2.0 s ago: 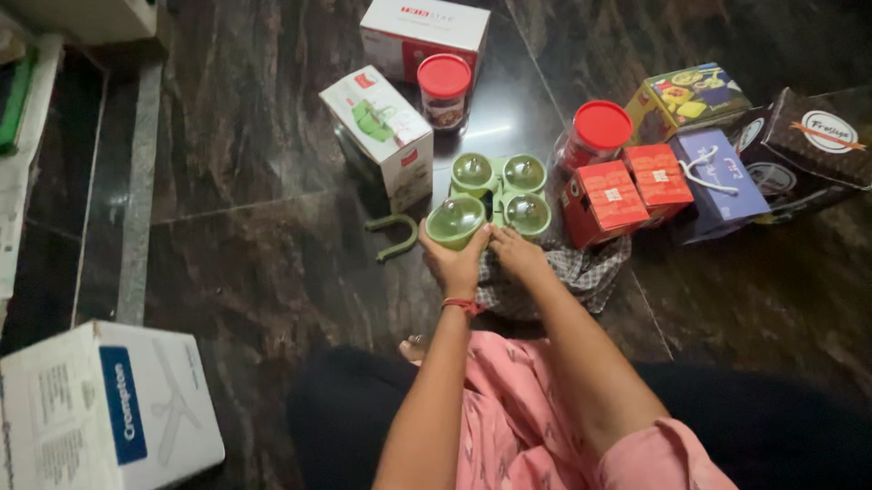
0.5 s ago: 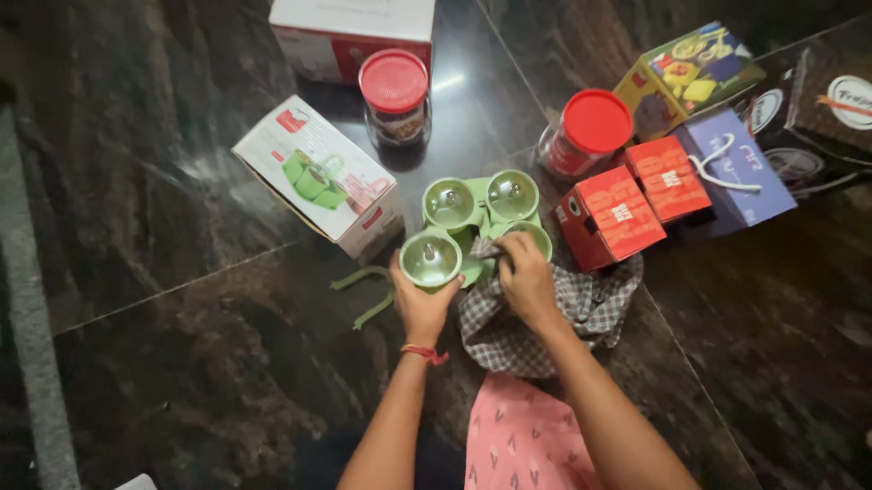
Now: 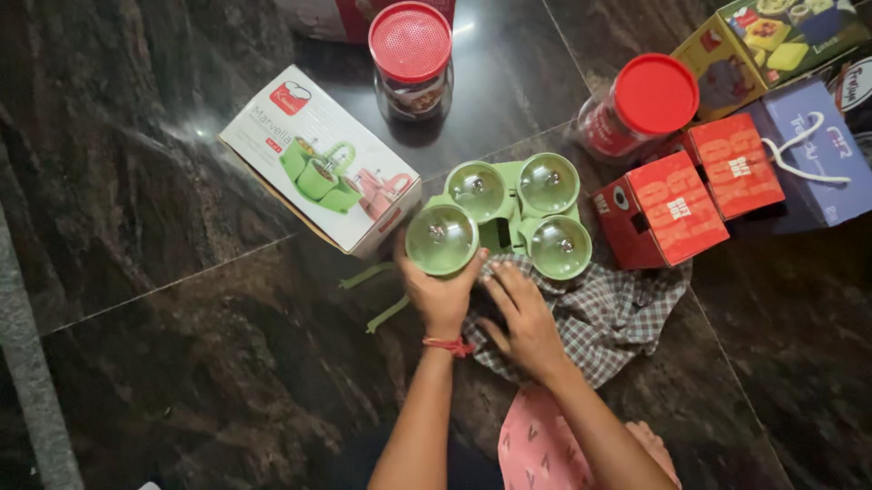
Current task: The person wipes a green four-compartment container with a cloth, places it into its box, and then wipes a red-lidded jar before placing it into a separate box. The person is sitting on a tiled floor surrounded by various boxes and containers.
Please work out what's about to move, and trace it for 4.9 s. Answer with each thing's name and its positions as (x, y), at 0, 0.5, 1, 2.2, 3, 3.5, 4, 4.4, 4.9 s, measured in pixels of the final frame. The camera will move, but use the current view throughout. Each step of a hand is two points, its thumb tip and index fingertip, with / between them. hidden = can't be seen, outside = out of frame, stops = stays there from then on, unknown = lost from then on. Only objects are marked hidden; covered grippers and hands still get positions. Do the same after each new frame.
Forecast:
green jar with clear lid: (441, 240) (448, 239) (474, 247) (489, 254) (496, 260) (506, 252) (520, 273) (511, 252) (502, 257)
checkered cloth: (589, 316) (578, 323) (585, 289) (558, 292) (575, 309) (572, 310) (564, 308) (582, 300) (586, 306)
left hand: (484, 252)/(407, 228) (486, 260)/(412, 219) (501, 276)/(442, 216) (519, 293)/(473, 222) (506, 274)/(505, 234) (506, 270)/(480, 218) (538, 318)/(513, 233) (528, 295)/(476, 218) (511, 273)/(487, 237)
right hand: (485, 321)/(487, 277) (513, 302)/(494, 269) (599, 261)/(622, 254) (585, 279)/(592, 253) (497, 280)/(522, 241) (515, 330)/(505, 304) (535, 300)/(533, 259) (584, 245)/(568, 227) (499, 296)/(548, 254)

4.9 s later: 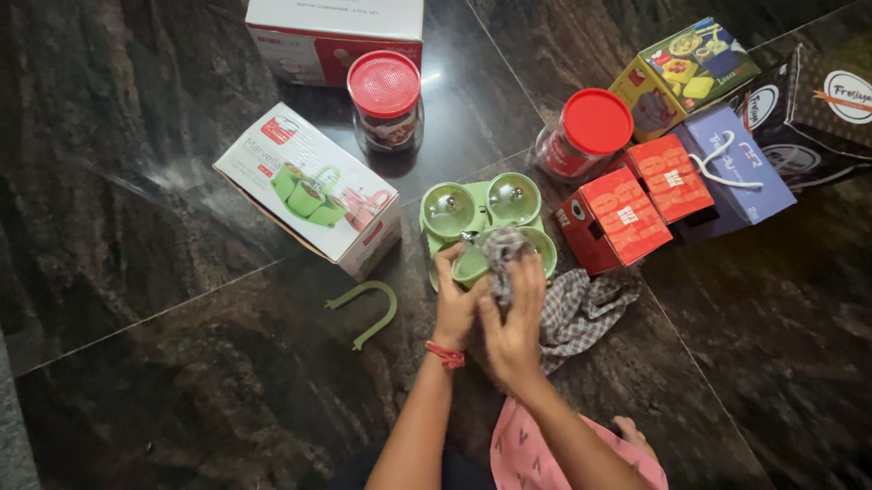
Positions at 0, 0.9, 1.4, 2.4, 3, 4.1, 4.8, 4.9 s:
green jar with clear lid: (480, 265) (490, 274) (521, 279) (518, 292) (496, 257) (511, 279) (436, 243) (447, 250)
checkered cloth: (561, 299) (545, 312) (553, 314) (542, 320) (543, 307) (558, 317) (531, 326) (541, 323)
left hand: (490, 279)/(464, 248) (477, 283)/(479, 242) (528, 328)/(514, 253) (528, 330)/(509, 254) (489, 269)/(473, 230) (520, 329)/(499, 238) (472, 262)/(409, 224) (474, 274)/(427, 234)
right hand: (480, 298)/(521, 255) (530, 276)/(534, 264) (574, 266)/(542, 258) (532, 266)/(521, 243) (484, 318)/(476, 290) (556, 273)/(528, 269) (511, 348)/(508, 316) (515, 350)/(512, 315)

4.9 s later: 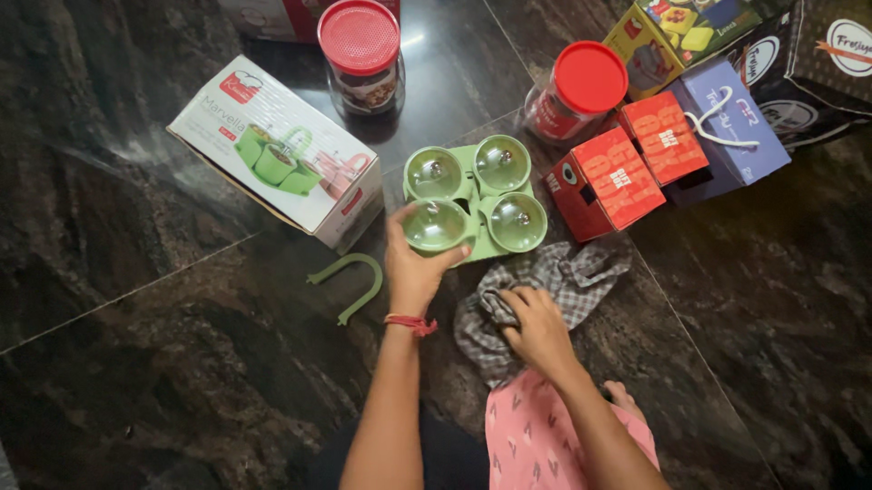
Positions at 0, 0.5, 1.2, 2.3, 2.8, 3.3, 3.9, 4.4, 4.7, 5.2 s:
green jar with clear lid: (436, 226) (450, 232) (450, 232) (462, 233) (446, 231) stops
green jar with clear lid: (516, 222) (516, 222) (516, 222) (516, 222) (516, 222) (516, 222) (513, 229) (530, 241) (527, 261) (525, 256)
checkered cloth: (534, 299) (562, 290) (562, 290) (562, 290) (565, 287) (575, 284) (570, 281) (576, 276) (574, 274) (588, 266)
left hand: (465, 251)/(415, 210) (472, 262)/(429, 223) (473, 251)/(410, 216) (487, 264)/(434, 212) (465, 258)/(444, 208) (488, 275)/(485, 229) (496, 279)/(491, 231) (541, 289)/(500, 207) (540, 299)/(514, 225) (543, 290)/(507, 226)
right hand: (508, 328)/(505, 292) (494, 318)/(509, 279) (489, 315)/(505, 283) (491, 315)/(507, 282) (502, 315)/(514, 286) (526, 243)/(548, 214) (510, 231)/(522, 212) (553, 247)/(554, 220) (548, 241)/(548, 223) (548, 278)/(545, 258)

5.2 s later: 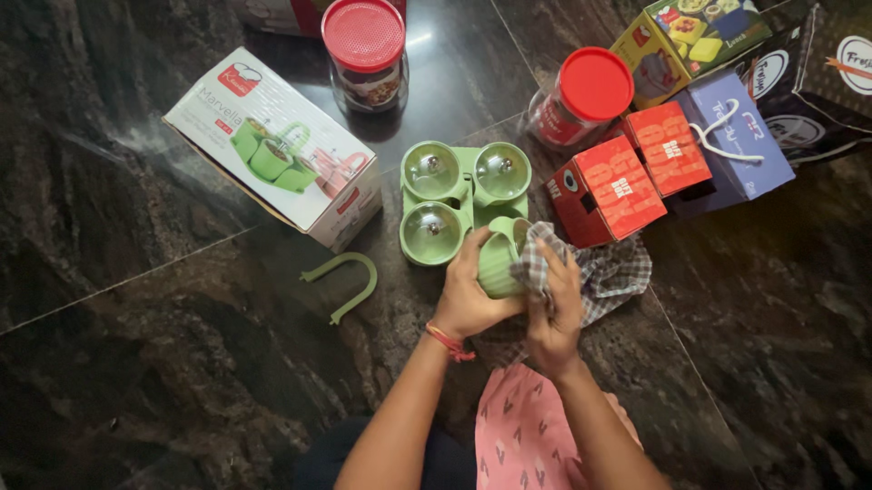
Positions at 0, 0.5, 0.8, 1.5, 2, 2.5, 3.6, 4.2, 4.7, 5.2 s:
green jar with clear lid: (507, 263) (532, 274) (528, 280) (513, 251) (514, 252) (508, 254) (531, 258) (518, 268) (506, 245) (525, 269)
checkered cloth: (572, 275) (582, 272) (577, 272) (567, 275) (560, 284) (568, 276) (577, 274) (573, 279) (563, 287) (562, 292)
left hand: (527, 296)/(494, 230) (532, 325)/(518, 241) (536, 330)/(519, 246) (524, 285)/(504, 224) (531, 287)/(502, 221) (497, 276)/(500, 228) (503, 255)/(495, 226) (511, 287)/(511, 241) (514, 262)/(487, 226) (513, 269)/(515, 241)
right hand: (532, 285)/(530, 264) (620, 258)/(588, 242) (558, 287)/(545, 266) (536, 283)/(561, 266) (605, 243)/(604, 241) (503, 264)/(542, 234) (573, 270)/(555, 224) (519, 311)/(525, 227) (532, 292)/(517, 252) (521, 300)/(529, 271)

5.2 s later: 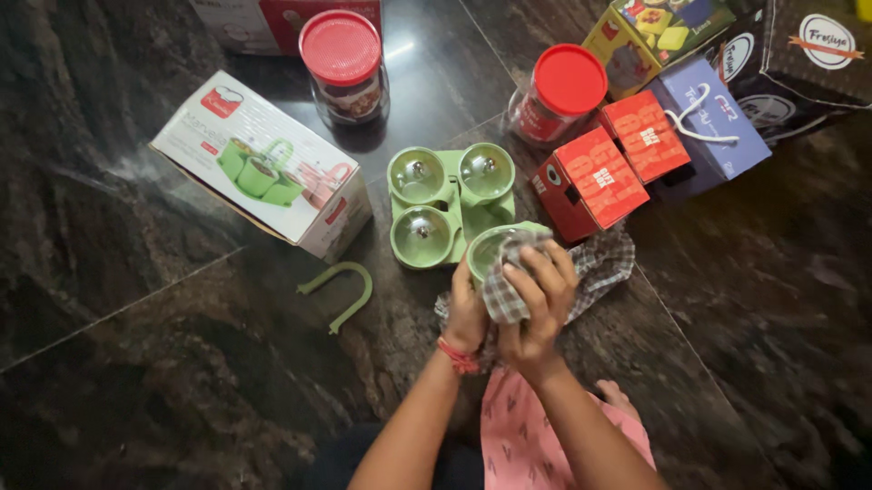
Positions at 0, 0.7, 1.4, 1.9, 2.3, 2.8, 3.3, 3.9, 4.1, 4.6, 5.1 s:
green jar with clear lid: (500, 261) (527, 242) (492, 234) (532, 241) (501, 235) (499, 233) (487, 238) stops
checkered cloth: (542, 283) (556, 285) (543, 292) (535, 302) (529, 303) (516, 303) stops
left hand: (497, 265)/(499, 238) (501, 267)/(477, 217) (516, 264)/(461, 216) (504, 282)/(471, 224) (456, 253)/(440, 223) (391, 223)/(375, 221) (401, 227)/(376, 221) (402, 225)/(375, 221) (404, 225)/(373, 222) (404, 224)/(377, 222) (393, 222)/(361, 232)
right hand: (505, 294)/(510, 264) (584, 249)/(566, 234) (560, 269)/(553, 259) (546, 244)/(549, 226) (511, 241)/(520, 220) (516, 242)/(516, 222) (511, 247)/(507, 226) (499, 225)/(505, 209) (476, 240)/(505, 199) (477, 274)/(477, 207) (493, 253)/(515, 208)

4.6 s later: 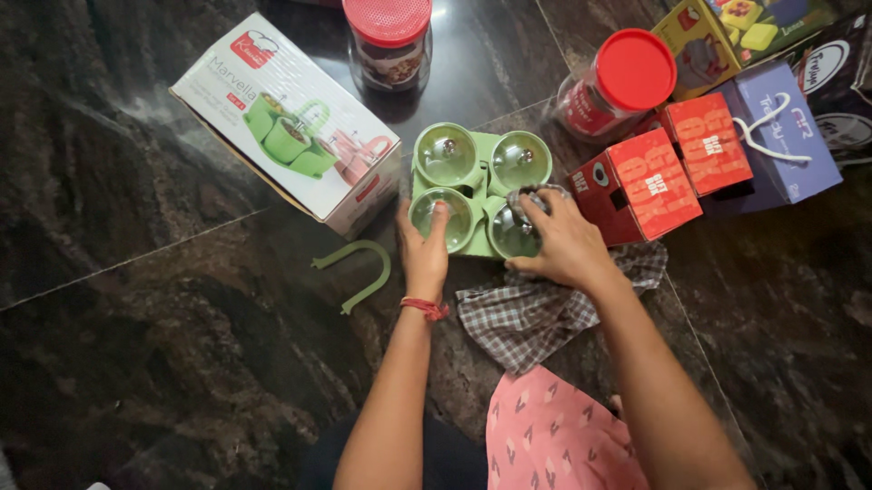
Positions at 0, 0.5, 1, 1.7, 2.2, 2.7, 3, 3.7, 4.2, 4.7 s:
green jar with clear lid: (441, 219) (443, 220) (448, 209) (438, 178) (443, 169) (457, 157) stops
green jar with clear lid: (519, 229) (522, 231) (521, 229) (496, 229) (481, 237) (467, 234) (453, 232) stops
green jar with clear lid: (522, 161) (522, 161) (534, 165) (537, 180) (537, 205) (531, 226) (517, 244) (516, 246) (525, 243) (548, 259)
green jar with clear lid: (446, 154) (446, 154) (460, 144) (480, 129) (498, 140) (521, 151) (527, 170) stops
checkered cloth: (545, 299) (549, 300) (547, 297) (541, 303) (540, 316) (533, 323) (528, 331) (531, 328) (532, 330) (556, 326)
left hand: (440, 208)/(409, 201) (429, 204)/(390, 209) (418, 202)/(404, 192) (462, 215)/(409, 196) (466, 218)/(409, 195) (438, 211)/(408, 197) (458, 214)/(419, 198) (477, 243)/(447, 203) (477, 243)/(446, 203) (524, 246)/(535, 220)
right hand: (512, 269)/(521, 198) (531, 249)/(561, 204) (547, 207)/(556, 201) (538, 220)/(544, 216) (567, 238)/(578, 231) (538, 243)/(559, 227) (531, 270)/(564, 250) (498, 276)/(542, 225) (509, 274)/(558, 225) (540, 305)/(581, 224)

